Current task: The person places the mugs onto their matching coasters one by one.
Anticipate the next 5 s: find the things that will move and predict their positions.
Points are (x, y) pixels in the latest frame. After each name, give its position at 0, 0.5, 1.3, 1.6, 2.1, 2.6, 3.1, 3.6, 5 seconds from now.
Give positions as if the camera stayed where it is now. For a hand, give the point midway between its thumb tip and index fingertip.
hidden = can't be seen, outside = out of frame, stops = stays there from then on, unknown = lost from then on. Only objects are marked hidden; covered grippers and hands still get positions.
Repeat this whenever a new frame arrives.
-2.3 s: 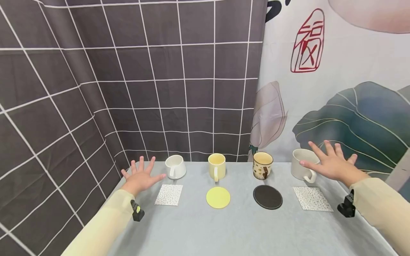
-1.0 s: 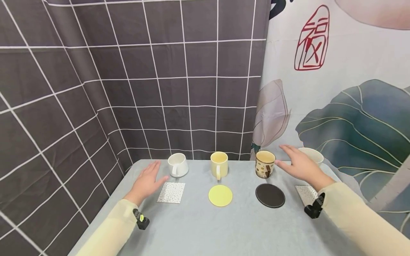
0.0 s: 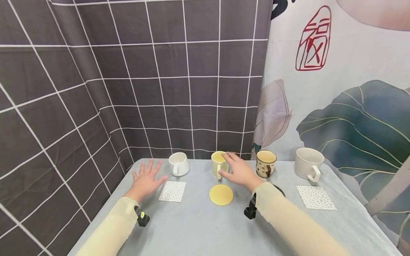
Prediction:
left hand: (166, 169) (169, 168) (171, 167) (172, 167) (172, 167) (170, 166) (174, 167) (177, 169) (180, 169)
right hand: (223, 163) (200, 173) (178, 210) (175, 214) stops

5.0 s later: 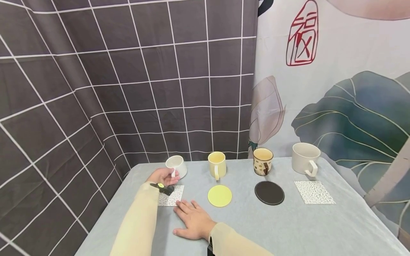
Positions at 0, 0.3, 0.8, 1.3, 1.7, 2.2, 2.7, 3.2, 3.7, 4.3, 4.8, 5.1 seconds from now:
small white mug: (176, 166) (176, 167) (177, 164) (172, 168) (169, 173) (166, 180) (166, 186) stops
left hand: (177, 172) (177, 172) (177, 170) (172, 173) (169, 178) (164, 186) (164, 194) (166, 196) (167, 196) (164, 197) (159, 193) (157, 184)

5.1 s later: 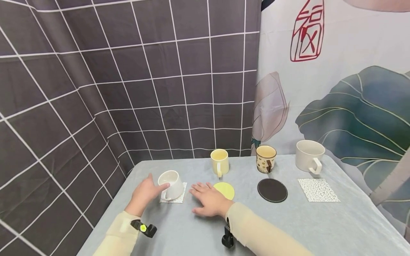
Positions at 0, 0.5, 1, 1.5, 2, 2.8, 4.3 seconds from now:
left hand: (160, 181) (168, 176) (181, 174) (200, 176) (215, 182) (214, 188) unknown
right hand: (193, 201) (207, 187) (220, 176) (229, 169) (230, 168) (228, 169) (220, 168)

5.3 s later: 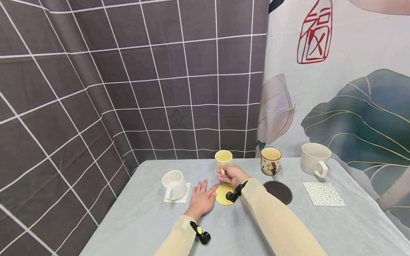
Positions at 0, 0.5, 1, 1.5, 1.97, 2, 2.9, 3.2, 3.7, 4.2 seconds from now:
yellow mug: (224, 162) (224, 162) (223, 165) (226, 169) (227, 175) (227, 176) (227, 182) (226, 183) stops
right hand: (223, 168) (224, 169) (224, 171) (227, 176) (228, 184) (228, 185) (226, 192) (225, 193) (223, 194) (223, 195)

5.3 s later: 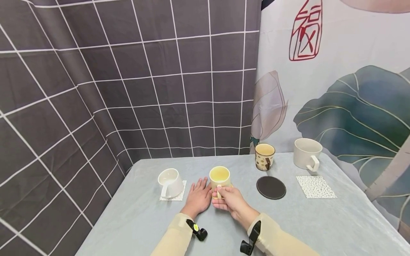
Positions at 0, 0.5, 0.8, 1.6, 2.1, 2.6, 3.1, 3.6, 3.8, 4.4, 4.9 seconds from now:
left hand: (214, 187) (213, 188) (211, 187) (206, 165) (221, 160) (237, 161) (255, 167) (264, 179) (265, 186) (267, 189) unknown
right hand: (218, 191) (222, 192) (232, 191) (262, 165) (277, 167) (284, 175) (281, 185) stops

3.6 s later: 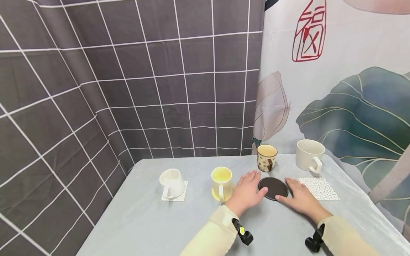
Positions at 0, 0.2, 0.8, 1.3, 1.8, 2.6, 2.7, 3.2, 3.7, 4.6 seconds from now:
left hand: (266, 181) (267, 187) (269, 191) unknown

